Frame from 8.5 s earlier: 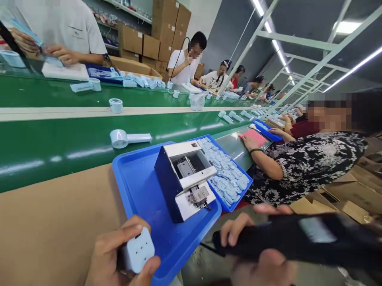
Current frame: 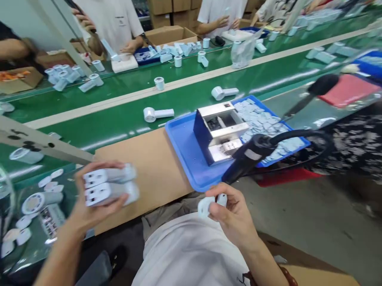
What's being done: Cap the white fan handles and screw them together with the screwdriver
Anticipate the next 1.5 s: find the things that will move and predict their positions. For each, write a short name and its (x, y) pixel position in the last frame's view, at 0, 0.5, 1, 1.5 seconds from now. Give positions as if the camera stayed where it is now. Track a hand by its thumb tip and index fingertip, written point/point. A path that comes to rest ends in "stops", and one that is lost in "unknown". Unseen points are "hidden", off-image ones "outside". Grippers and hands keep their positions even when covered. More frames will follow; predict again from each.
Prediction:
black electric screwdriver: (248, 157) (252, 152) (250, 151) (248, 149)
pair of white fan handles: (107, 186) (173, 181) (184, 180) (178, 176)
white oval end cap: (206, 207) (170, 172) (184, 170) (177, 169)
white oval end cap: (221, 201) (186, 163) (198, 163) (182, 174)
left hand: (132, 193)/(110, 165) (177, 193)/(164, 165) (196, 192)/(175, 176) (200, 196)/(173, 171)
right hand: (208, 203)/(204, 199) (162, 167)/(172, 168) (184, 158)/(194, 159) (178, 169)/(180, 169)

